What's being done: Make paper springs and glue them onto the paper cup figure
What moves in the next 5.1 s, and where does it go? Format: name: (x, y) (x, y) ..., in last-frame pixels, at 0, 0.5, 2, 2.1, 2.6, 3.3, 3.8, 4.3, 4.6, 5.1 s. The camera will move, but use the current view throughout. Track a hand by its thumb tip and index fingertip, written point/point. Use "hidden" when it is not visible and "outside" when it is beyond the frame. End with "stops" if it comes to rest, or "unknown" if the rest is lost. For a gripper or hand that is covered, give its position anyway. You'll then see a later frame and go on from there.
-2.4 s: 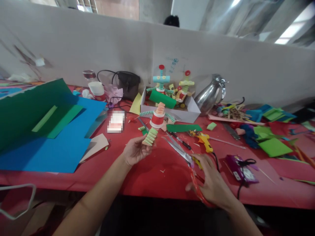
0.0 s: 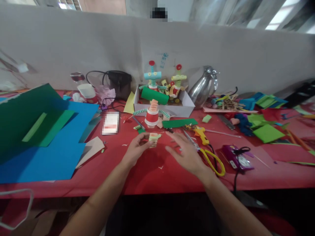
left hand: (154, 141)/(154, 136) (152, 144)/(153, 137) (157, 144)/(154, 134) (154, 141)/(153, 134) (149, 147)/(153, 135) (153, 149)/(152, 134) (157, 147)/(154, 132) (141, 147)/(146, 128) (137, 145)/(141, 130) (152, 151)/(156, 136)
right hand: (170, 146)/(167, 132) (157, 144)/(151, 139) (160, 135)/(157, 132) (161, 136)/(157, 131) (158, 146)/(151, 137) (164, 135)/(161, 135) (162, 137)/(159, 136) (162, 139)/(157, 136) (163, 141)/(158, 138) (156, 145)/(153, 142)

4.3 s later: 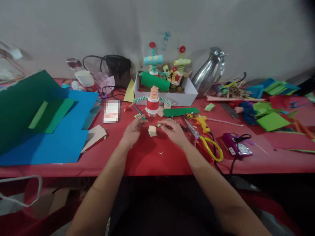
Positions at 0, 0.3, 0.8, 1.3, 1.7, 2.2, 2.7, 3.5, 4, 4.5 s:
green paper tube: (156, 82) (156, 82) (156, 82) (156, 82) (156, 82) (156, 82) (156, 82) (149, 79) (147, 69) (153, 64)
peach paper spring: (154, 92) (154, 92) (154, 92) (154, 92) (154, 92) (154, 92) (154, 92) (154, 92) (150, 87) (152, 85)
left hand: (141, 134)/(145, 116) (137, 133)/(141, 118) (152, 139)/(155, 124) (153, 138)/(155, 123) (153, 139)/(153, 121) (152, 140)/(153, 121) (135, 111)/(135, 110) (152, 102)/(147, 95) (154, 104)/(150, 97) (155, 105)/(151, 97)
right hand: (162, 126)/(157, 124) (162, 128)/(157, 126) (155, 132)/(152, 129) (155, 133)/(151, 129) (156, 137)/(153, 120) (165, 122)/(162, 122) (171, 108)/(168, 110) (159, 89)/(155, 76) (164, 73)/(151, 65) (171, 67)/(160, 60)

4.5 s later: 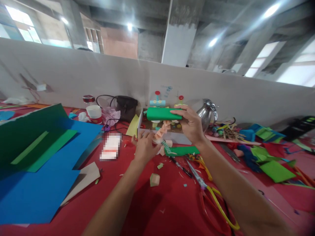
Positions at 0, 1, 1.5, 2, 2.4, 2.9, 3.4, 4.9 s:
green paper tube: (164, 114) (156, 135) (157, 139) (165, 155) (165, 157) (165, 152) (163, 145) (148, 166)
peach paper spring: (162, 131) hidden hidden (160, 141) (163, 142) (165, 136) (174, 136) (160, 171)
red paper cup figure with spring arms: (156, 144) (155, 149) hidden hidden hidden hidden hidden (162, 149)
right hand: (179, 117)/(170, 113) (159, 135)/(155, 135) (162, 138)/(159, 139) (162, 140)/(159, 138) (167, 142)/(162, 141) (169, 136)/(166, 133) (183, 139)/(182, 134) (162, 172)/(159, 178)

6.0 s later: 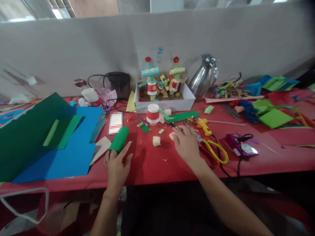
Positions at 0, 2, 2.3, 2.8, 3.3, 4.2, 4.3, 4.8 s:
green paper tube: (119, 140) (124, 148) stops
peach paper spring: (173, 136) (166, 140) stops
yellow hot glue gun: (203, 125) hidden (192, 103) (164, 93) (162, 94) (160, 92) stops
left hand: (129, 152)/(128, 143) (159, 120)/(152, 115) stops

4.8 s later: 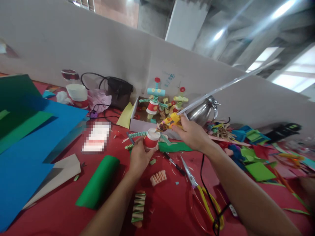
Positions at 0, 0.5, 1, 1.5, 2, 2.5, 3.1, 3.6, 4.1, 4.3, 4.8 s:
green and beige paper spring: (139, 208) (139, 208) (139, 208) (139, 208) (139, 208) (143, 207) (174, 127) (158, 125) (155, 130) stops
yellow hot glue gun: (171, 121) (171, 121) (172, 120) (195, 127) (205, 158) (207, 165) stops
right hand: (172, 125)/(174, 120) (172, 125)/(175, 119) (173, 125)/(176, 118) (194, 128)/(193, 130) (196, 161)/(197, 163) (146, 215)/(139, 200) (175, 129)/(175, 118) (157, 128)/(157, 116) (155, 132)/(153, 121) (154, 133)/(151, 123) (158, 129)/(153, 120)

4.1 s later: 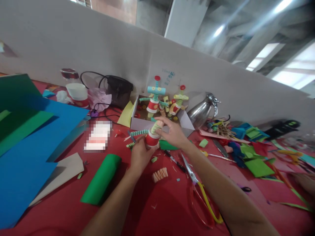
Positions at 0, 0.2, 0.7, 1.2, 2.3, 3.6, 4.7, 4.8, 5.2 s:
green paper tube: (101, 179) (101, 179) (101, 179) (101, 179) (101, 179) (101, 179) (119, 177) (120, 178) (131, 175)
yellow hot glue gun: (208, 162) (208, 162) (208, 162) (208, 162) (208, 162) (208, 162) (204, 154) (212, 150) (216, 150)
left hand: (156, 145)/(150, 137) (156, 145)/(150, 136) (157, 145)/(150, 136) (157, 145)/(150, 137) (155, 146)/(148, 136) (106, 187)/(94, 164) (115, 190)/(116, 179) (116, 190)/(117, 180) (123, 181)/(122, 175)
right hand: (156, 130)/(154, 120) (155, 131)/(152, 121) (159, 127)/(155, 118) (157, 131)/(151, 126) (182, 135)/(176, 132) (173, 201)/(164, 198) (205, 157)/(206, 158) (209, 155)/(210, 156) (214, 160)/(211, 154)

